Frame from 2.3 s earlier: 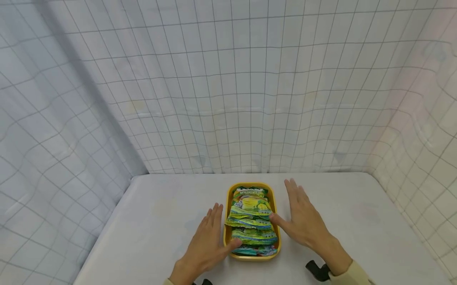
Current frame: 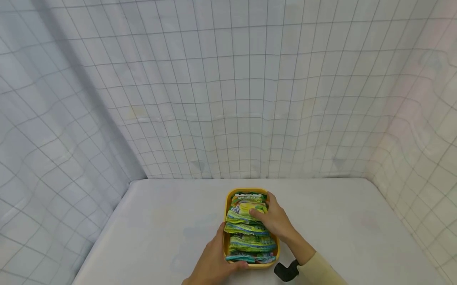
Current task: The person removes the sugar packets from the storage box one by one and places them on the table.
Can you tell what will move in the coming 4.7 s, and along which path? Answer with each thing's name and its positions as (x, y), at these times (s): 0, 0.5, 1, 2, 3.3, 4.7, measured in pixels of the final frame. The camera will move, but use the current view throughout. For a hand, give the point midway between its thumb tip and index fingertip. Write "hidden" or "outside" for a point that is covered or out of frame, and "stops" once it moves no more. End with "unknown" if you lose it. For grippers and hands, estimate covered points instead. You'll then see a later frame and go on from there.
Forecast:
green Fox's candy packet: (248, 207) (246, 207) (246, 207) (257, 203) (290, 197) (293, 207)
right hand: (252, 200) (249, 201) (245, 202) (257, 199) (291, 194) (294, 203)

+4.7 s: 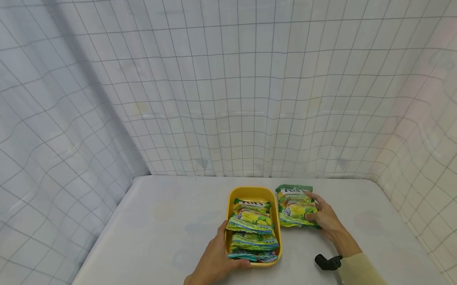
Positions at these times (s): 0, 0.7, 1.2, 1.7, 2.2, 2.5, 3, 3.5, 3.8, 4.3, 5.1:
right hand: (298, 203) (295, 207) (298, 205) (296, 200) (291, 194) (288, 192) (283, 192) (270, 196) (265, 198) (256, 201) (253, 203)

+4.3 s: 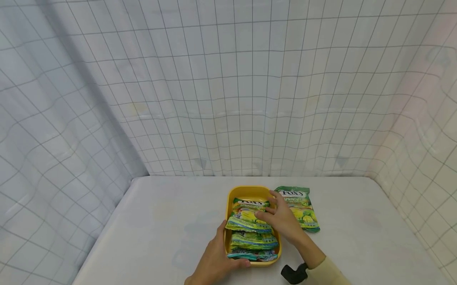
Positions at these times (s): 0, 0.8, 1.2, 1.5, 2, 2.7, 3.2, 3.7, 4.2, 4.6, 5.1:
green Fox's candy packet: (250, 215) (250, 215) (249, 215) (249, 215) (249, 215) (249, 214) (249, 213) (250, 214) (254, 213) (264, 212) (279, 207)
right hand: (255, 200) (253, 202) (248, 205) (247, 205) (251, 203) (254, 203) (247, 207) (247, 206) (253, 204) (263, 202) (278, 198)

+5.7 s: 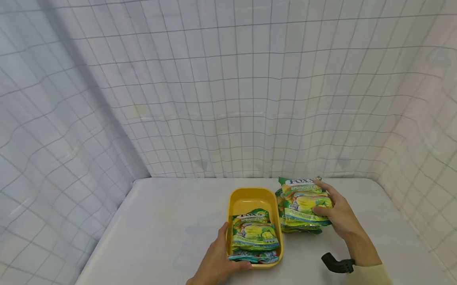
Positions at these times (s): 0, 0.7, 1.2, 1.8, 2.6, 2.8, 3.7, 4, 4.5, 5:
green Fox's candy packet: (304, 202) (327, 197) (333, 199) (336, 205) (335, 210) stops
right hand: (306, 193) (326, 189) (332, 193) (335, 198) (332, 204) (332, 205) (335, 199) (331, 194) (317, 192) (303, 195)

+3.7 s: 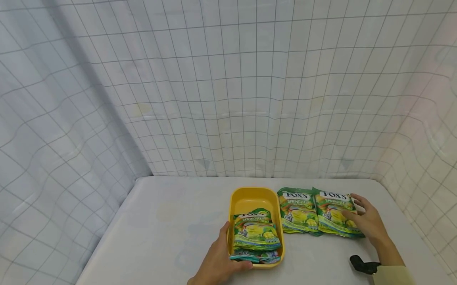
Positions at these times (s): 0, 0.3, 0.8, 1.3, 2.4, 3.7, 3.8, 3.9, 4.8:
right hand: (338, 200) (334, 195) (320, 193) (306, 196) (268, 209) (250, 214) stops

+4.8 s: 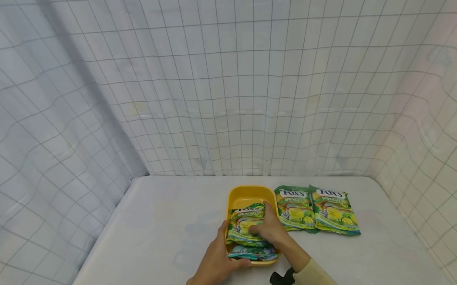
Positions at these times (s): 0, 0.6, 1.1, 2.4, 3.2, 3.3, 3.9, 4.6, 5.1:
green Fox's candy packet: (248, 226) (248, 226) (248, 224) (279, 221) (297, 229) (299, 230) (306, 238) (306, 248) (305, 250)
right hand: (249, 214) (245, 216) (245, 217) (277, 211) (296, 218) (298, 219) (306, 230) (304, 239) (303, 242)

